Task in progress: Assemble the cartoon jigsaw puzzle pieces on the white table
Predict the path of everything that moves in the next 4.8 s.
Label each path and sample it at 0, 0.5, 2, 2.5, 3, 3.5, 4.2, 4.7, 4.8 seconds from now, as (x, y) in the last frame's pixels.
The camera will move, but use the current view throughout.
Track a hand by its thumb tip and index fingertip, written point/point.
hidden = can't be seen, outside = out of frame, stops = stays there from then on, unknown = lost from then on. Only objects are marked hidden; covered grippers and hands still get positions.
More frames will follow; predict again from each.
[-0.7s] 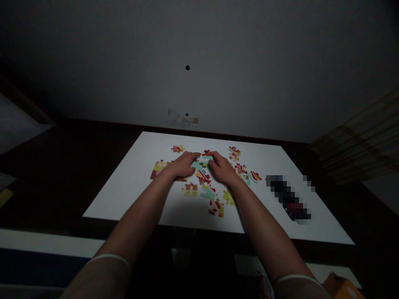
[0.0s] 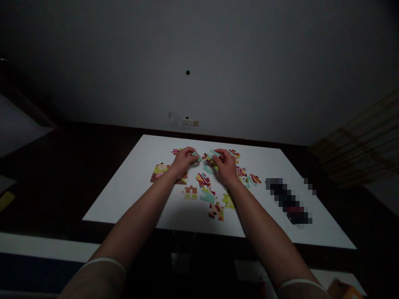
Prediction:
mint and lime puzzle piece: (213, 156) (210, 161) (208, 160) (208, 161) (208, 161) (208, 161) (208, 162) (220, 164) (217, 173)
right hand: (213, 156)/(213, 151) (208, 160)/(208, 156) (208, 160)/(207, 156) (207, 160)/(208, 156) (208, 159)/(208, 156) (208, 159)/(209, 156) (207, 162)/(207, 159) (220, 162)/(216, 164) (218, 167)/(216, 171)

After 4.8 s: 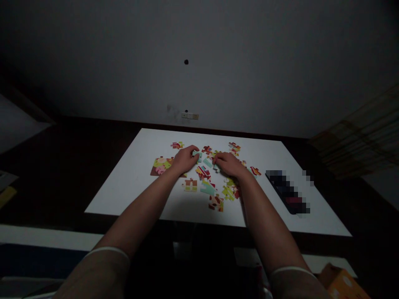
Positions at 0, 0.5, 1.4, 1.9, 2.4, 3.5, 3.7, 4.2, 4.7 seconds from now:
left hand: (198, 155)/(199, 152) (200, 159)/(203, 153) (200, 160)/(204, 157) stops
right hand: (218, 160)/(216, 163) (219, 168)/(222, 172) (219, 151)/(217, 155) (217, 154)/(215, 157) (216, 154)/(214, 157) (214, 157)/(212, 161) stops

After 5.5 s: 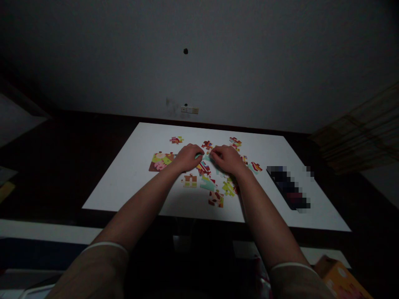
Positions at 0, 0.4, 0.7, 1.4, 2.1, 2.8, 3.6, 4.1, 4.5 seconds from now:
right hand: (213, 153)/(211, 157) (213, 154)/(210, 157) (227, 146)/(225, 143) (231, 149)/(230, 148) (225, 152)/(228, 148) stops

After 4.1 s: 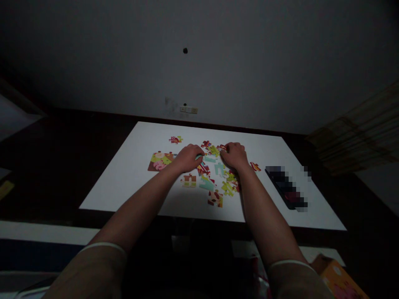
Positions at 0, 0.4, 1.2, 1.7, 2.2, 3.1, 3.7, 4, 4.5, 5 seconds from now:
right hand: (223, 150)/(226, 148) (223, 150)/(225, 148) (223, 151)/(225, 148) (223, 150)/(225, 148) (223, 151)/(224, 149) (221, 150)/(224, 149) (226, 146)/(225, 140) stops

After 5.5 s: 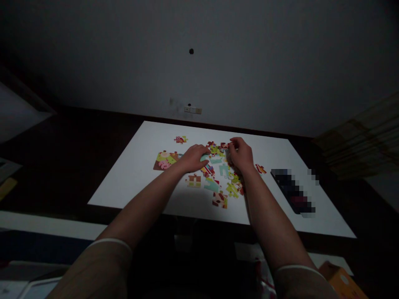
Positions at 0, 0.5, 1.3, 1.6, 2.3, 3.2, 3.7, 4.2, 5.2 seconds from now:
red, white and blue puzzle piece: (233, 145) (215, 140) (186, 152) (184, 153) (186, 153) (181, 161) (180, 171) stops
assembled cartoon puzzle section: (168, 161) (168, 161) (168, 161) (168, 161) (174, 165) (165, 174) (161, 186) stops
peach and dark red puzzle piece: hidden hidden (250, 192) (250, 192) hidden (250, 190) (245, 185) (242, 186) (290, 204)
left hand: (207, 161)/(211, 155) (187, 141)/(191, 141) (173, 146)/(176, 142) (173, 147)/(177, 142) (178, 153)/(183, 149) (177, 172)/(179, 158) (182, 190)/(186, 175) (181, 191)/(186, 179) (181, 191)/(184, 181)
right hand: (231, 144)/(229, 140) (209, 139)/(208, 136) (190, 149)/(186, 148) (190, 149)/(188, 149) unknown

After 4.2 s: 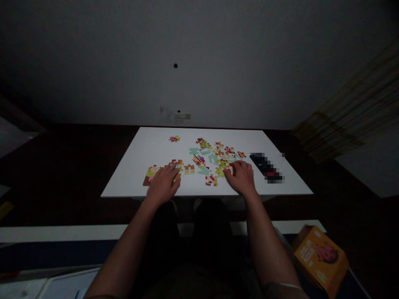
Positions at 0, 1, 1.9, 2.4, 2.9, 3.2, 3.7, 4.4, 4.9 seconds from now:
peach and dark red puzzle piece: (229, 169) (263, 175) (246, 169) (234, 170) (239, 170) stops
right hand: (227, 170)/(229, 166) (266, 165)/(263, 174) (249, 167)/(247, 163) (234, 169)/(236, 168) (241, 171)/(239, 167) (241, 171)/(237, 167) (239, 168)/(236, 168) (210, 167)/(211, 164) (199, 164)/(201, 162)

